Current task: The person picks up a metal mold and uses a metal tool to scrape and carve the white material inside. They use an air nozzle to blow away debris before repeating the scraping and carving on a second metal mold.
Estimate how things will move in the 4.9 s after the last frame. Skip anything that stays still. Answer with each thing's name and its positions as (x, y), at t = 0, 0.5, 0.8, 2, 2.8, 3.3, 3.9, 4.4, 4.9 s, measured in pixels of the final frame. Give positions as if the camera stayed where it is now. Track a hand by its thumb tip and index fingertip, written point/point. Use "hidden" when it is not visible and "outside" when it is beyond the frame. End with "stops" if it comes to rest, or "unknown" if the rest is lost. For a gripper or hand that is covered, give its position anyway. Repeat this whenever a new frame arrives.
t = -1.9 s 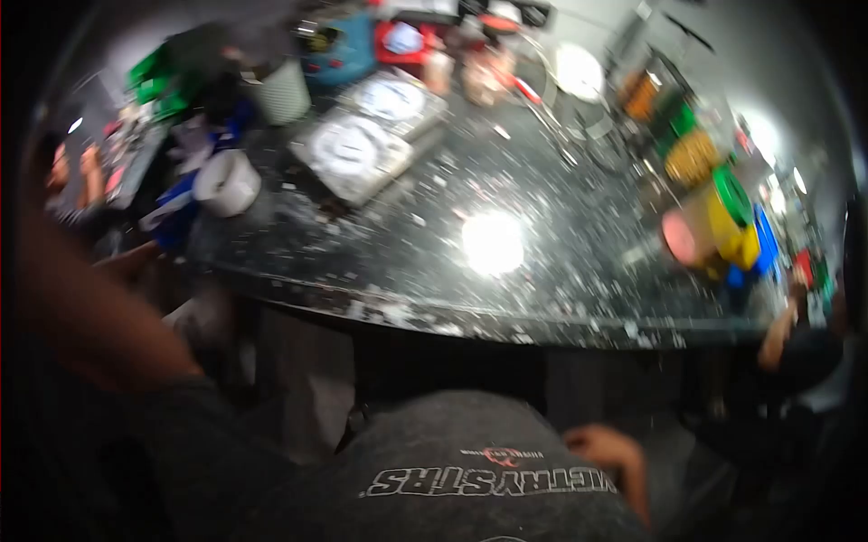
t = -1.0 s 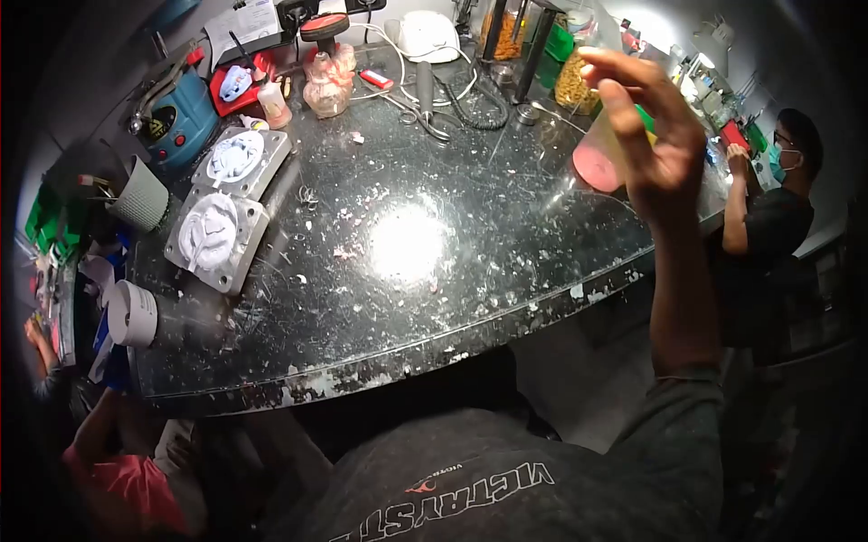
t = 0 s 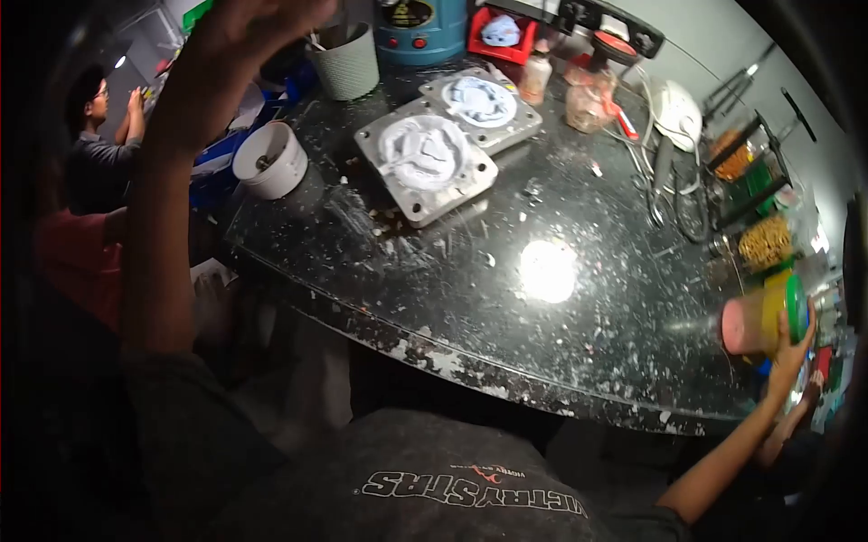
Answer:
clear jar with green lid and pink powder: (762, 318) (803, 386) (781, 362) stops
metal mold half with grooved white plaster: (425, 159) (425, 159) (422, 159) (561, 308) (599, 320) stops
metal mold half with bluish dental cast: (481, 107) (481, 107) (481, 107) (481, 107) (481, 107) (472, 115) (557, 187) stops
thin dark metal instrument: hidden hidden hidden hidden hidden hidden hidden outside (346, 9)
left hand: outside (341, 122)/(353, 78) (406, 187)/(412, 102) (556, 367)/(553, 215) (351, 287)/(349, 235) (316, 279)/(319, 261) (351, 281)/(340, 252) (350, 282)/(345, 258) (343, 278)/(341, 258)

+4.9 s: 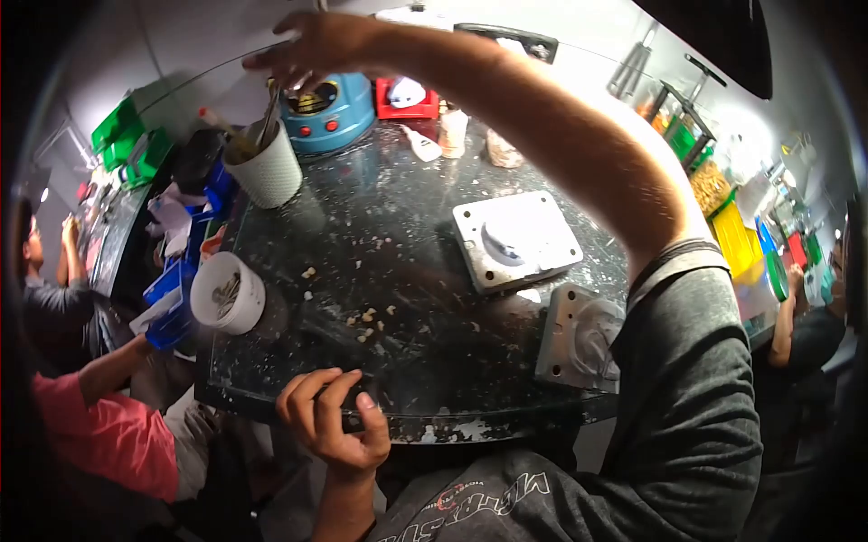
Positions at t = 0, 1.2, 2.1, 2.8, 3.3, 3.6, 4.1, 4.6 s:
double-ended metal carving tool: hidden hidden hidden hidden hidden (701, 250) (646, 426) (672, 430)
left hand: (363, 396)/(351, 377) (338, 411)/(338, 405) (345, 419)/(347, 420) (346, 418)/(349, 421) (352, 411)/(356, 415) (495, 405)/(483, 388) (576, 382)/(610, 293) (592, 388)/(595, 283)
right hand: (250, 60)/(280, 49) (747, 257)/(736, 248) (579, 167)/(576, 161) (573, 179)/(574, 165) (620, 187)/(637, 194) (704, 264)/(695, 276) (618, 414)/(632, 397) (669, 478)/(661, 389)

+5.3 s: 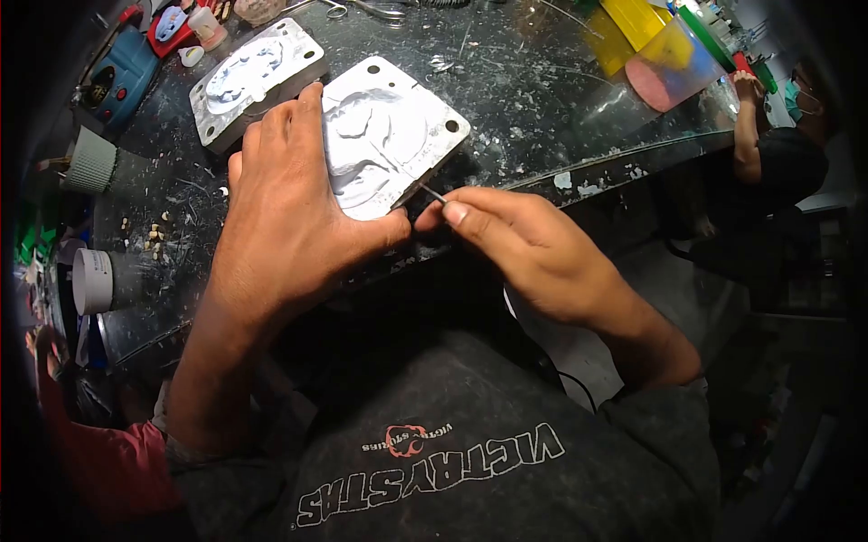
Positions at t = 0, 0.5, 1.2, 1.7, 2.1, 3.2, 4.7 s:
metal mold half with grooved white plaster: (380, 138) (379, 138) (382, 138) (393, 135) (384, 181) (382, 182) (391, 164)
double-ended metal carving tool: (464, 217) (428, 203) (428, 198) (506, 86) (669, 145) (518, 134) (408, 178)
left hand: (372, 211)/(313, 82) (375, 204)/(312, 83) (371, 204)/(311, 85) (385, 224)/(330, 79) (404, 254)/(311, 163) (416, 278)/(308, 143) (453, 299)/(312, 159)
right hand: (448, 206)/(432, 228) (434, 206)/(436, 232) (430, 193)/(446, 235) (496, 64)/(482, 114) (660, 160)/(624, 74) (470, 126)/(458, 95) (371, 206)/(350, 160)

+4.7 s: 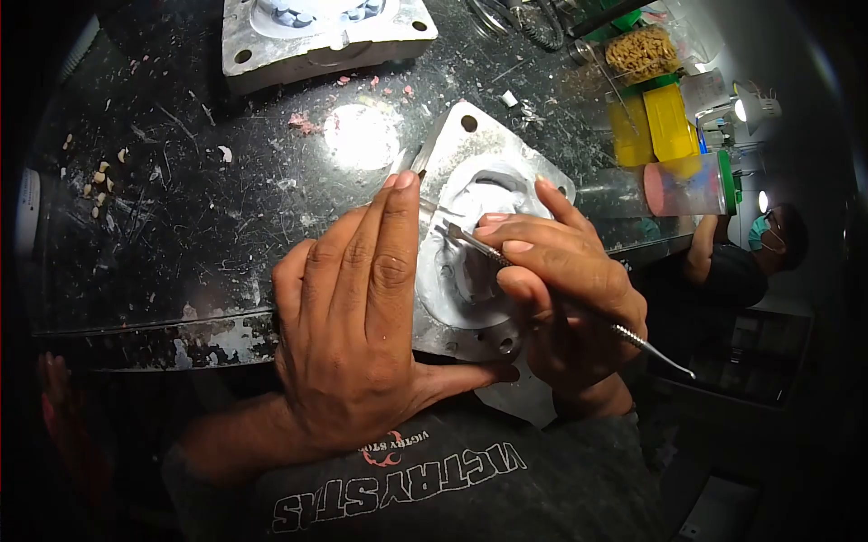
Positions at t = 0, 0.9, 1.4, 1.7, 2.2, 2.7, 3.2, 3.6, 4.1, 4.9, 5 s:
metal mold half with grooved white plaster: (486, 230) (481, 243) (486, 235) (479, 233) (486, 251) (495, 233) (502, 228) (507, 225) (507, 226) (510, 214) (512, 215)
double-ended metal carving tool: (563, 298) (593, 248) (589, 242) (575, 293) (619, 316) (584, 294) (537, 290) (544, 284) (530, 282) (546, 270) (546, 270)
left hand: (493, 376)/(405, 189) (473, 349)/(406, 186) (484, 347)/(417, 182) (492, 347)/(409, 186) (458, 343)/(463, 108) (450, 311)/(423, 170) (431, 298)/(524, 121) (447, 289)/(517, 124) (437, 283)/(515, 124) (466, 276)/(481, 113) (469, 273)/(477, 111)
right hand: (475, 287)/(502, 245) (525, 229)/(519, 209) (496, 234)/(498, 216) (453, 256)/(473, 219) (602, 375)/(606, 318) (592, 315)/(606, 262) (575, 304)/(584, 303) (586, 297)/(600, 296) (556, 297)/(563, 296) (575, 277)/(597, 275) (574, 278)/(597, 276)

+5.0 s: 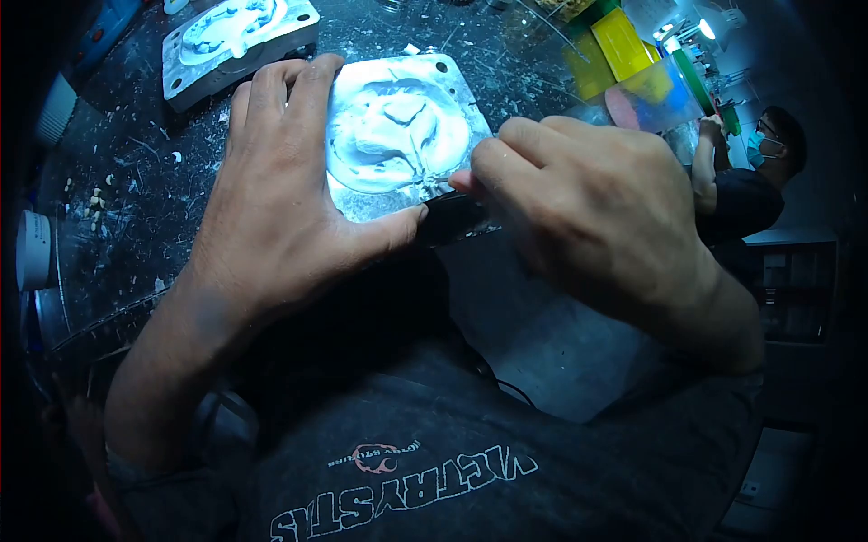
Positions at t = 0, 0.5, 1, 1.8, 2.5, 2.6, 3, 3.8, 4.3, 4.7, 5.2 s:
metal mold half with grooved white plaster: (400, 135) (398, 138) (396, 138) (395, 132) (398, 131) (395, 134) (384, 146) (366, 132) (367, 127) (362, 128) (358, 133)
double-ended metal carving tool: (448, 179) (447, 178) (433, 179) (431, 180) (430, 182) (423, 195) (660, 121) (493, 190) (468, 222) (445, 253) (435, 268)
left hand: (381, 206)/(334, 58) (381, 205)/(335, 57) (364, 210)/(345, 55) (388, 205)/(328, 52) (369, 202)/(351, 46) (359, 208)/(367, 41) (343, 243)/(357, 40) (414, 260)/(260, 71) (415, 257)/(277, 77) (380, 226)/(277, 80) (387, 222)/(270, 81)
right hand: (485, 181)/(512, 173) (477, 182)/(499, 176) (453, 177)/(465, 159) (507, 182)/(515, 171) (449, 179)/(474, 162) (458, 190)/(468, 167) (663, 148)/(621, 59) (430, 201)/(412, 169) (415, 227)/(406, 200) (397, 231)/(390, 211) (407, 233)/(405, 221)

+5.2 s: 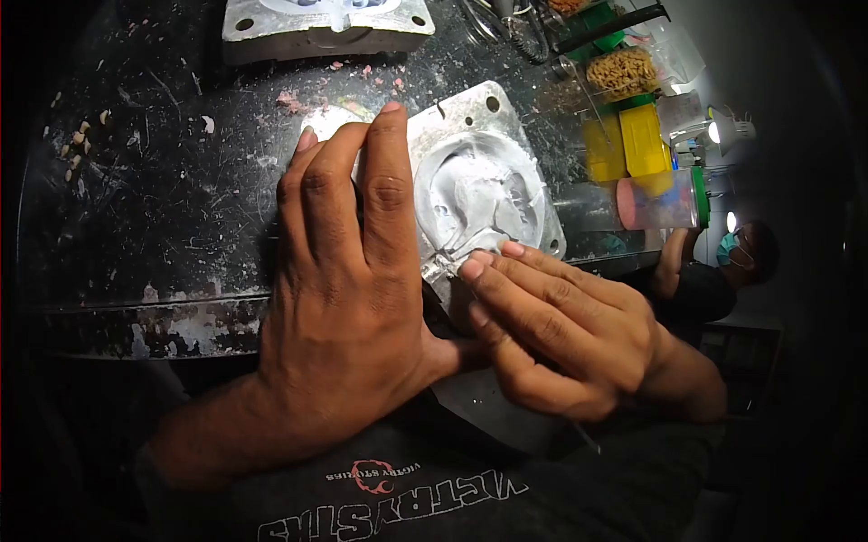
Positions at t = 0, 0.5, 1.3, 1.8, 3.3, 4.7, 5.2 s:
metal mold half with grooved white plaster: (475, 203) (473, 203) (505, 216) (483, 213) (491, 219) (497, 227) (496, 217)
double-ended metal carving tool: (526, 360) (591, 246) (548, 268) (544, 284) (558, 259) (589, 302) (516, 362)
left hand: (450, 288)/(411, 101) (468, 318)/(417, 96) (458, 276)/(450, 115) (471, 324)/(439, 147) (488, 328)/(438, 147) (449, 340)/(447, 110) (470, 341)/(460, 111)
right hand: (498, 320)/(505, 312) (522, 265)/(533, 246) (499, 260)/(520, 243) (494, 253)/(514, 238) (483, 215)/(501, 204) (517, 296)/(530, 265) (471, 312)/(495, 306)

